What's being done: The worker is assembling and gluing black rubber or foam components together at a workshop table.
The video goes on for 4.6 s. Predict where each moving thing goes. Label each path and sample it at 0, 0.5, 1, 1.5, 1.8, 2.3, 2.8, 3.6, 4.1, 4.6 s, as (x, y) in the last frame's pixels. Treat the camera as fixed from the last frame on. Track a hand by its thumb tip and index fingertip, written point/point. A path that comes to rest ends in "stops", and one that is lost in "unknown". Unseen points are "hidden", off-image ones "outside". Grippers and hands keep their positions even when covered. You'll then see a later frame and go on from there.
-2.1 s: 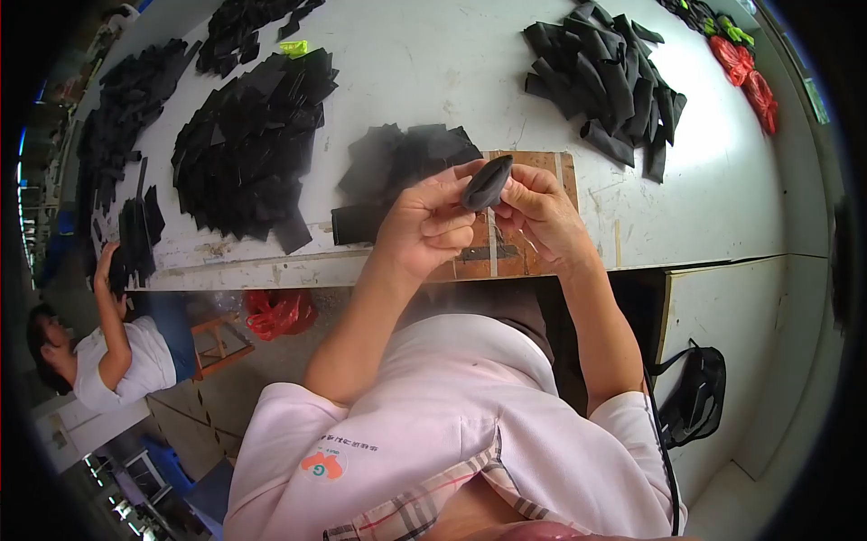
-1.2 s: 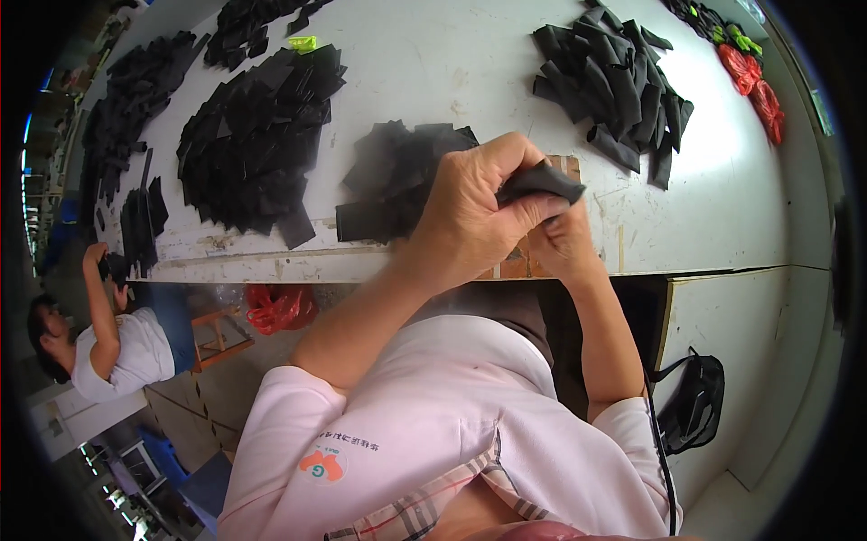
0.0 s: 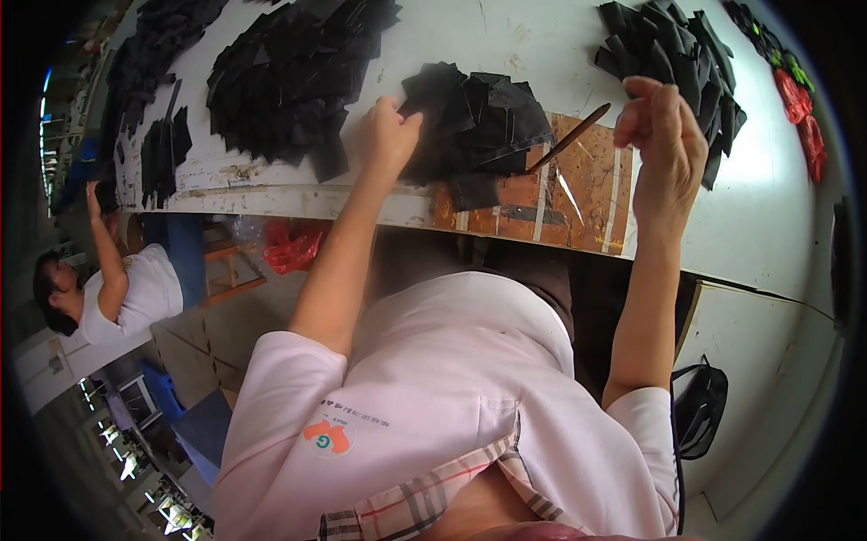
black fabric sleeve: (425, 92) (488, 162) (489, 191) (503, 193) (511, 183) (507, 174) (558, 188) (567, 116) (586, 137) (606, 127)
left hand: (417, 117)/(397, 107) (438, 171)/(437, 159) (455, 176)/(467, 183) (492, 197)/(491, 190) (486, 181)/(482, 173) (485, 179)/(488, 161) (547, 214)/(552, 181) (540, 87)/(572, 76) (546, 118)/(560, 112) (592, 126)/(597, 117)
right hand: (671, 92)/(626, 95) (478, 185)/(475, 161) (504, 204)/(508, 193) (493, 216)/(510, 190) (529, 190)/(523, 177) (530, 184)/(522, 184) (573, 190)/(579, 205) (600, 97)/(586, 133) (587, 140)/(577, 141) (569, 154)/(592, 124)

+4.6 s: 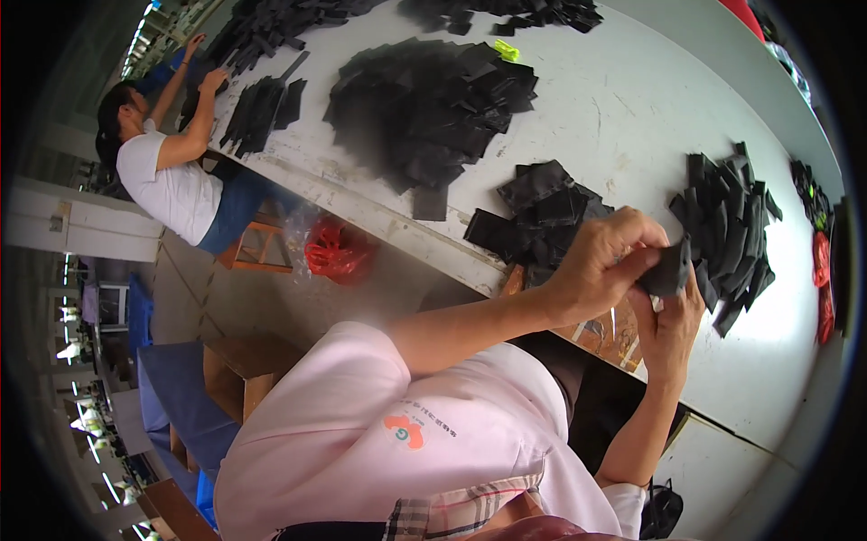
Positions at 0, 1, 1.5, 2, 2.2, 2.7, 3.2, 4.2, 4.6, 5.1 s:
black fabric sleeve: (667, 269) (645, 265) (631, 253) (707, 261) hidden hidden hidden hidden hidden hidden
black fabric sleeve: hidden hidden hidden hidden hidden (528, 188) (524, 188) (560, 290) (564, 298) (560, 297)
left hand: (659, 267)/(665, 261) (646, 281)/(644, 270) (620, 207)/(629, 211) (588, 182)/(587, 181) (538, 166)/(532, 146) (519, 170)/(511, 166) (511, 185)/(499, 177) (546, 268)/(544, 264) (554, 286)/(555, 293) (557, 307)/(553, 302)
right hand: (633, 280)/(656, 263) (609, 283)/(613, 283) (607, 283)/(616, 286) (665, 283)/(651, 297) (737, 257)/(699, 246) (597, 291)/(569, 307) (566, 291)/(555, 306) (552, 293)/(562, 299) (565, 317)/(581, 315) (553, 313)/(567, 299)

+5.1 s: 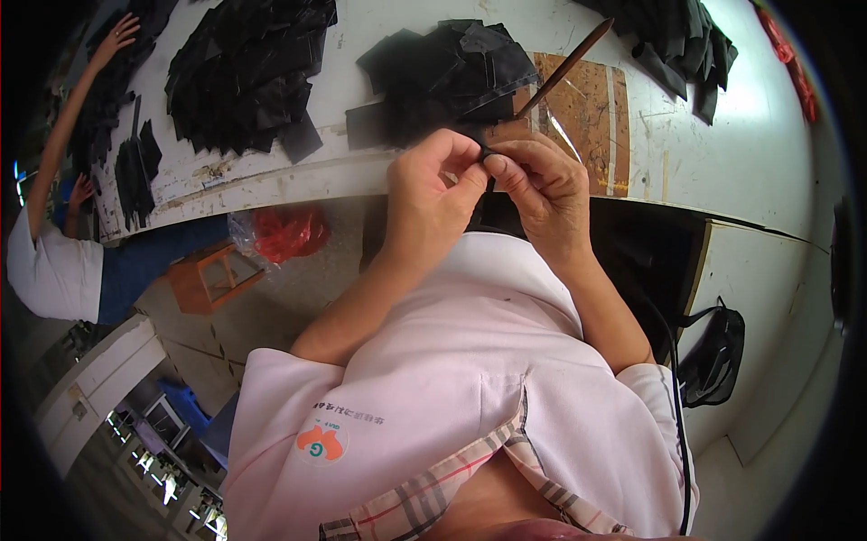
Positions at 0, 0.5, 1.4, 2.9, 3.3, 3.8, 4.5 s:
black fabric sleeve: (484, 153) (489, 134) (477, 197) (589, 76) (546, 62) (599, 85) (530, 63)
left hand: (486, 165)/(479, 161) (472, 178)/(472, 145) (455, 208)/(492, 125) (563, 61)/(553, 25) (543, 74)/(545, 52) (604, 78)/(592, 71) (505, 3)/(520, 15)
right hand: (484, 176)/(495, 150) (500, 164)/(502, 169) (504, 153)/(500, 169) (583, 63)/(564, 82) (544, 101)/(568, 96) (562, 100)/(566, 101) (531, 103)/(559, 113)

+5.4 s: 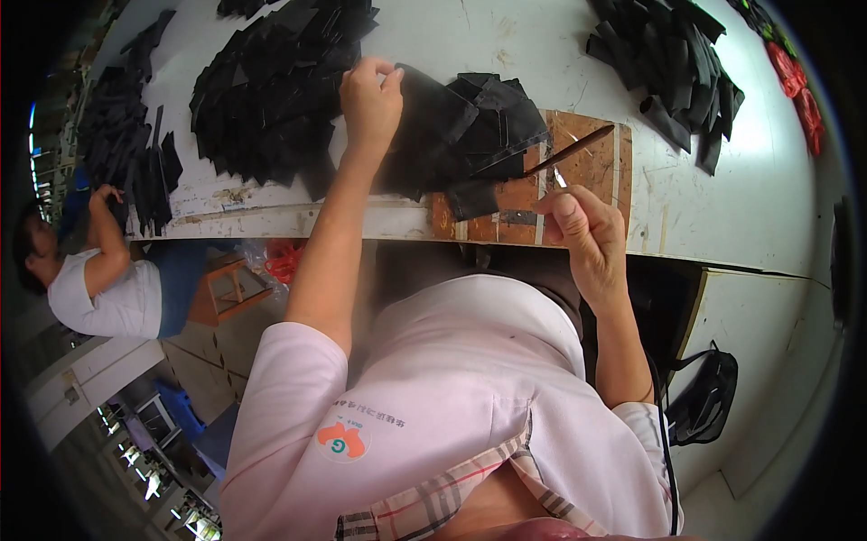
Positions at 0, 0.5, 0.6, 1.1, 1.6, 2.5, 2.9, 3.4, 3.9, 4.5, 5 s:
black fabric sleeve: (427, 105) (469, 195) (507, 185) (494, 214) (477, 204) (500, 232) (506, 204) (578, 222) (542, 111) (494, 104) (492, 116)
left hand: (402, 77)/(392, 74) (441, 157)/(435, 142) (415, 165)/(420, 153) (460, 191)/(472, 201) (468, 203)/(466, 190) (481, 242)/(507, 187) (501, 195)/(499, 177) (563, 182)/(590, 131) (500, 106)/(528, 92) (468, 89)/(483, 66) (498, 132)/(511, 101)
right hand: (559, 199)/(548, 213) (477, 212)/(480, 195) (496, 201)/(498, 188) (519, 224)/(519, 197) (497, 217)/(502, 210) (517, 208)/(508, 211) (521, 204)/(532, 200) (617, 165)/(599, 185) (564, 114)/(551, 142) (543, 113)/(535, 112) (523, 158)/(532, 153)

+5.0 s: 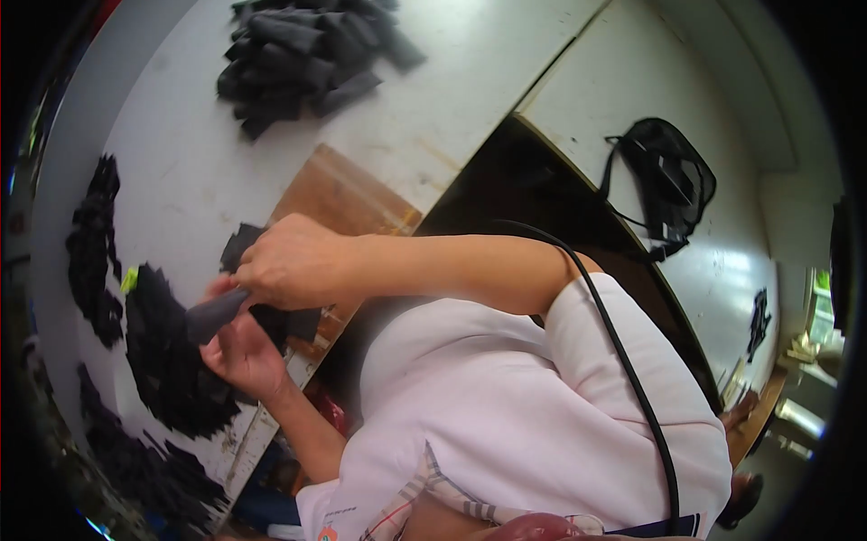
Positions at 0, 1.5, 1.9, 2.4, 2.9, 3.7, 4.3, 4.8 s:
black fabric sleeve: (217, 314) (263, 264) (225, 294) (241, 298) hidden hidden hidden hidden
black fabric sleeve: hidden hidden hidden hidden (249, 304) (260, 349) (271, 337) (274, 351)
left hand: (219, 327)/(215, 292) (267, 266)/(256, 269) (177, 337)/(185, 312) (188, 328)/(201, 309) (232, 314)/(215, 308) (237, 364)/(245, 360) (267, 384)/(267, 366) (282, 359)/(281, 363)
right hand: (263, 296)/(266, 283) (282, 284)/(291, 273) (267, 297)/(285, 268) (273, 291)/(293, 276) (252, 249)/(282, 260) (269, 348)/(274, 342) (266, 332)/(273, 333) (289, 365)/(295, 338)

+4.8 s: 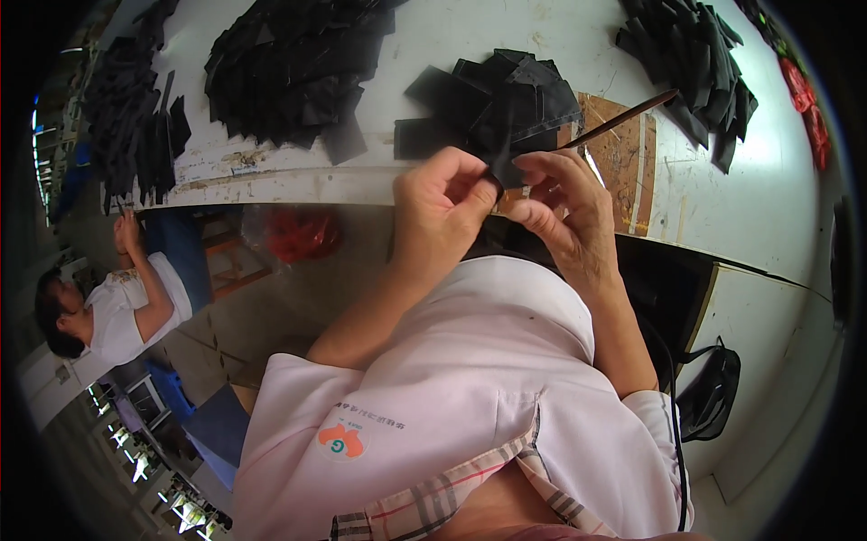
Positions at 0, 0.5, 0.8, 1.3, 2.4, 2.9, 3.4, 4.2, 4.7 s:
black fabric sleeve: (501, 165) (504, 173) (502, 169) (559, 185) (621, 125) (628, 114) (632, 121) (586, 109) hidden
left hand: (491, 178)/(486, 179) (491, 179)/(489, 156) (486, 170)/(491, 150) (557, 206)/(566, 164) (614, 125)/(608, 102) (616, 105)/(619, 92) (640, 137)/(637, 128) (576, 73)/(589, 70) (430, 71)/(411, 59)
right hand: (511, 194)/(528, 183) (513, 175)/(514, 177) (522, 171)/(520, 187) (589, 169)/(579, 176) (631, 101)/(614, 126) (633, 140)/(631, 110) (594, 143)/(592, 151) (574, 147)/(595, 154) (741, 51)/(691, 43)

